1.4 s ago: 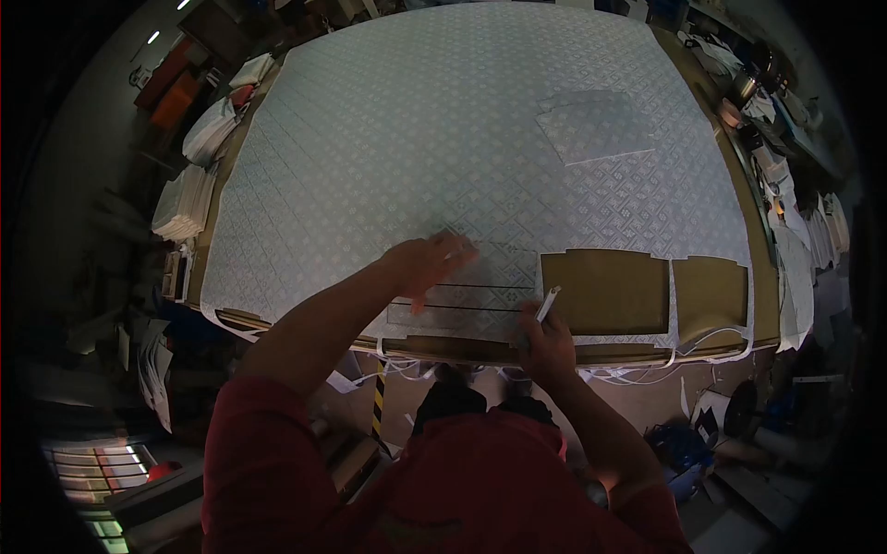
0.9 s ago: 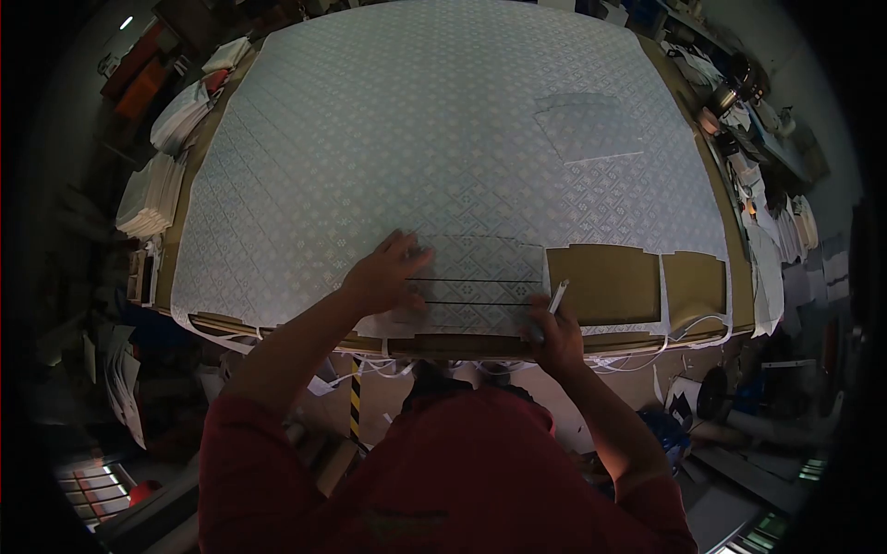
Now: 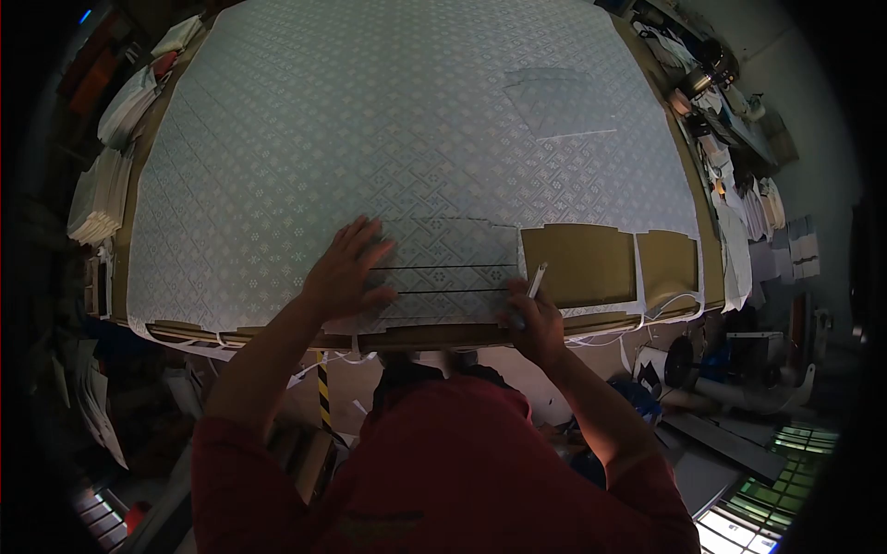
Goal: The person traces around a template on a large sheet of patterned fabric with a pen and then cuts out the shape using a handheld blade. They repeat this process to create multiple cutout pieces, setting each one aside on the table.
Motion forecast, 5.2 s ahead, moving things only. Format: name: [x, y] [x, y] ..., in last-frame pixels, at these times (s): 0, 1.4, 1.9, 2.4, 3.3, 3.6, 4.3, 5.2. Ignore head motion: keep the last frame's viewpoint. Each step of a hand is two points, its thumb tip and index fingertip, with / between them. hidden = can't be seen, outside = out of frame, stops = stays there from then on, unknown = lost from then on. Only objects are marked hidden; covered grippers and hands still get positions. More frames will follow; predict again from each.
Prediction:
metal handheld blade: [535, 284] [533, 286] [533, 285] [534, 286] [555, 304] [561, 324] [542, 310] [389, 326]
left hand: [393, 295]/[391, 241] [392, 293]/[388, 243] [392, 292]/[391, 242] [446, 287]/[484, 288] [485, 294]/[495, 266] [450, 303]/[489, 288] [470, 299]/[499, 274] [438, 287]/[482, 292]
right hand: [503, 315]/[514, 302] [504, 314]/[513, 304] [503, 316]/[514, 305] [504, 319]/[511, 296] [534, 339]/[542, 316] [548, 328]/[550, 318] [540, 318]/[538, 310] [385, 331]/[381, 322]

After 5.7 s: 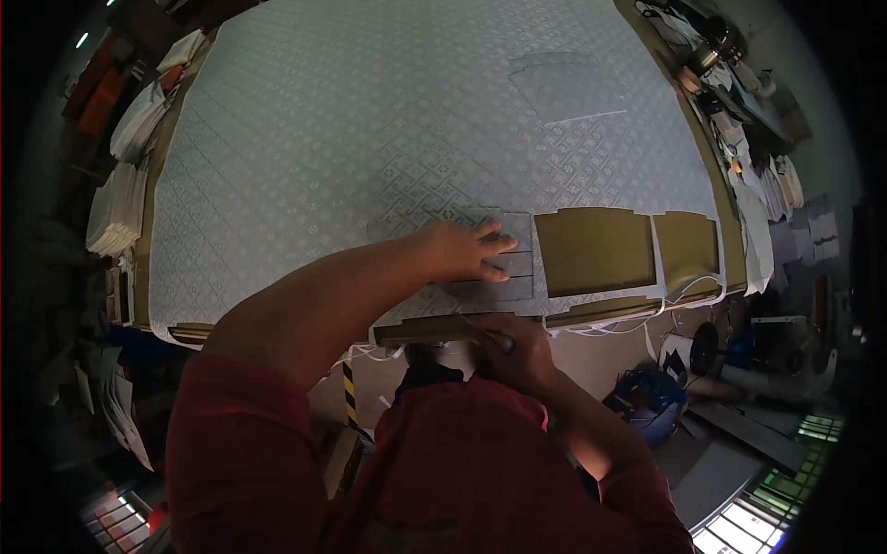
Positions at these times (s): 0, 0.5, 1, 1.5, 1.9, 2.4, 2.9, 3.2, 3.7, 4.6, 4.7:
metal handheld blade: [488, 334] [556, 316] [550, 318] [544, 235] [557, 230] [549, 200] [542, 217] [530, 225] [521, 232] [512, 196] [476, 195]
left hand: [475, 280]/[503, 269] [417, 272]/[497, 281] [449, 276]/[499, 282] [480, 281]/[505, 275] [461, 271]/[499, 275] [470, 271]/[503, 274] [470, 273]/[506, 276] [478, 283]/[504, 277] [490, 283]/[507, 260] [489, 287]/[503, 269] [486, 290]/[500, 278]
right hand: [478, 333]/[478, 322] [552, 311]/[558, 311] [541, 314]/[550, 313] [537, 233]/[544, 233] [550, 228]/[555, 226] [542, 211]/[542, 203] [532, 225]/[535, 217] [525, 225]/[532, 221] [514, 233]/[521, 230] [509, 203]/[507, 195] [476, 202]/[475, 195]

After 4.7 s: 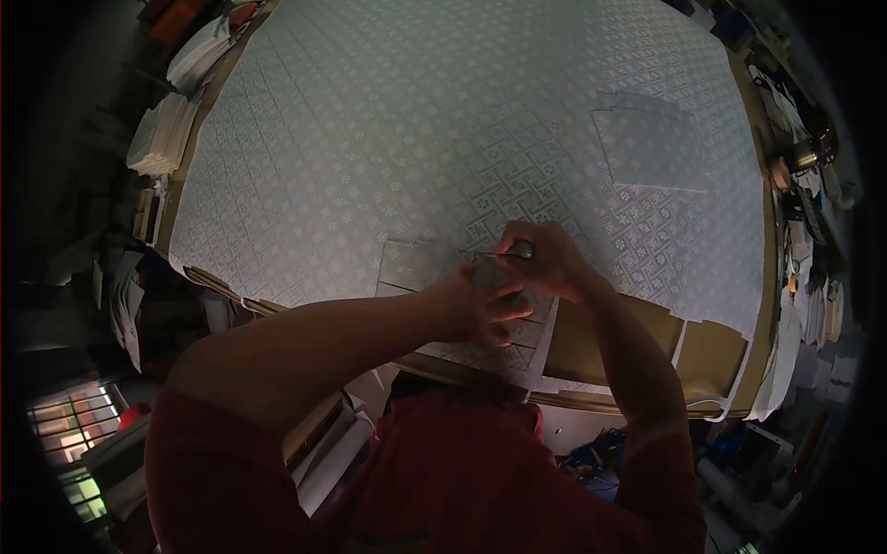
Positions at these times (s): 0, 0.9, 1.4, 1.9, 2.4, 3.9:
metal handheld blade: [506, 252] [435, 224] [411, 213] [424, 223] [417, 237] [347, 326]
left hand: [484, 346]/[504, 337] [498, 349]/[526, 323] [427, 350]/[513, 342] [451, 348]/[509, 340] [502, 351]/[533, 315] [438, 333]/[500, 345]
right hand: [502, 260]/[505, 251] [434, 231]/[432, 222] [422, 226]/[415, 221] [422, 234]/[421, 225] [414, 246]/[416, 235] [364, 328]/[354, 324]

